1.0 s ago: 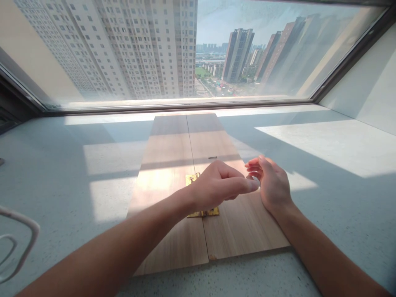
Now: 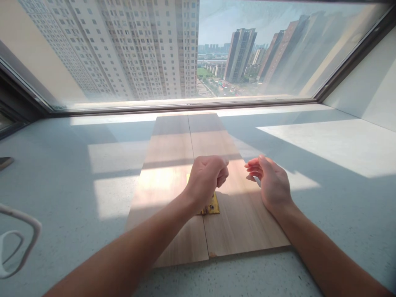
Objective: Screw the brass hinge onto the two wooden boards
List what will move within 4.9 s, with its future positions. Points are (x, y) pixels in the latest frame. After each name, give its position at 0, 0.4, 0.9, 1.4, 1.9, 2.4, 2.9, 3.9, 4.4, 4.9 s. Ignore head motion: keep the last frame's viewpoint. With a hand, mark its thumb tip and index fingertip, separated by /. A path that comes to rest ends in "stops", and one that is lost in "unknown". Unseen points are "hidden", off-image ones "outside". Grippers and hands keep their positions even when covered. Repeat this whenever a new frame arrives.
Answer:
black-handled screwdriver: hidden hidden (219, 180) (210, 177) (217, 179) hidden hidden hidden hidden (209, 190)
left hand: (231, 154)/(210, 176) (231, 160)/(212, 194) (222, 147)/(226, 188) (241, 162)/(212, 190) (232, 159)/(224, 175) (229, 171)/(214, 198) (277, 198)/(230, 193) (217, 153)/(206, 187) (237, 158)/(214, 193) (241, 161)/(207, 177)

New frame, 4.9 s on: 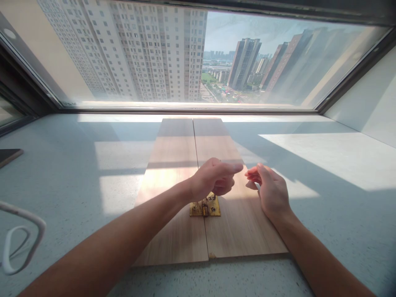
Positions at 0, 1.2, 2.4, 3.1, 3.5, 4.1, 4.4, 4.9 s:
left hand: (247, 167)/(213, 180) (232, 168)/(217, 194) (246, 177)/(217, 187) (232, 174)/(219, 197) (242, 175)/(216, 195) (222, 168)/(228, 179) (226, 172)/(213, 201) (232, 169)/(219, 194)

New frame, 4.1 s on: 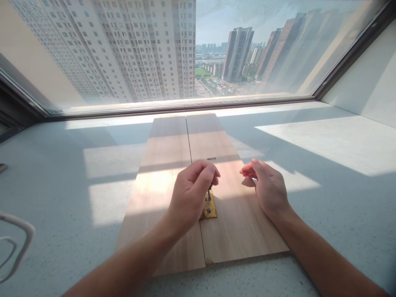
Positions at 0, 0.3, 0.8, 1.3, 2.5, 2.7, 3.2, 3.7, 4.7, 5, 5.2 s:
black-handled screwdriver: (210, 187) (210, 190) (210, 196) (214, 187) (208, 196) (209, 196) (209, 196) (208, 195) (204, 197) (199, 195) (196, 194)
small metal screw: hidden hidden hidden hidden (185, 204) (188, 203) (186, 204) (184, 204) (178, 206) (168, 208) (159, 211)
left hand: (213, 168)/(219, 179) (216, 173)/(203, 206) (223, 168)/(209, 197) (212, 157)/(224, 187) (147, 169)/(152, 169) stops
right hand: (253, 159)/(243, 171) (253, 159)/(243, 172) (250, 160)/(242, 173) (213, 193)/(220, 194) (231, 180)/(229, 198) (225, 184)/(230, 202) (217, 189)/(222, 199) (214, 190)/(218, 195) (210, 194)/(207, 190) unknown

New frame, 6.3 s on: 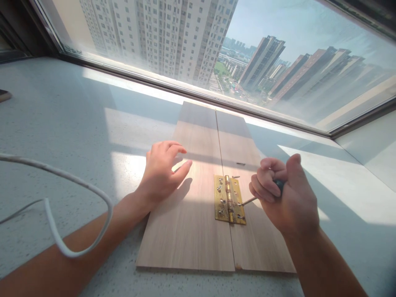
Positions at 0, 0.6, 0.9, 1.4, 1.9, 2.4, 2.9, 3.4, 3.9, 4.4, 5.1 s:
black-handled screwdriver: (265, 193) (258, 183) (264, 187) (331, 276) (272, 195) (293, 201) (271, 197) (270, 201) (267, 198) (262, 203) (259, 202)
small metal screw: (239, 205) hidden hidden hidden (248, 220) (248, 214) (247, 208) (248, 208) (244, 204) stops
left hand: (188, 162)/(187, 158) (257, 184)/(258, 177) (265, 180)/(272, 177) (341, 242)/(357, 241) (286, 196)/(294, 192) (290, 192)/(293, 181) (210, 135)/(213, 140) (209, 135)/(211, 142) (211, 137)/(212, 146) stops
right hand: (295, 150)/(265, 169) (273, 174)/(257, 170) (388, 186)/(276, 157) (372, 173)/(269, 148) (340, 159)/(293, 154) (308, 157)/(279, 184) (274, 162)/(265, 177) (265, 175)/(251, 173) (272, 176)/(274, 183) (255, 183)/(246, 182) (258, 193)/(253, 204)

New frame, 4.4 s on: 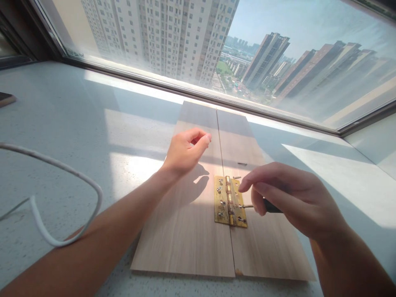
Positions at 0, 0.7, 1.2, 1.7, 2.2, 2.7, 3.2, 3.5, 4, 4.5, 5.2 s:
black-handled screwdriver: (262, 206) (259, 205) (264, 203) (265, 203) (254, 206) (264, 202) (256, 205) (256, 202) (273, 202) (265, 204) (257, 205)
left hand: (209, 136)/(210, 146) (210, 138)/(210, 147) (211, 140)/(212, 151) (211, 143)/(212, 154) (211, 143)/(212, 153) (210, 146)/(211, 156) stops
right hand: (255, 184)/(245, 183) (258, 195)/(253, 206) (270, 169)/(283, 205) (272, 167)/(261, 184) (256, 195)/(251, 213) (272, 178)/(267, 184) (266, 202)/(252, 215) (264, 169)/(277, 210) (292, 172)/(291, 192) unknown

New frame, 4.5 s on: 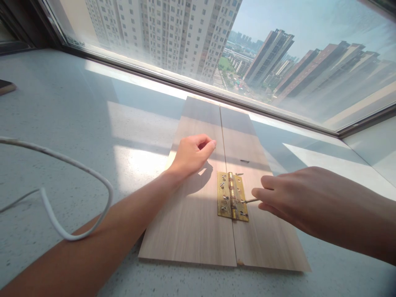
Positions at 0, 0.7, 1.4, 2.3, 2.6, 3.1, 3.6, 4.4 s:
black-handled screwdriver: (269, 199) (260, 201) (253, 201) (260, 199) (259, 199) (257, 201) (255, 201) (254, 201)

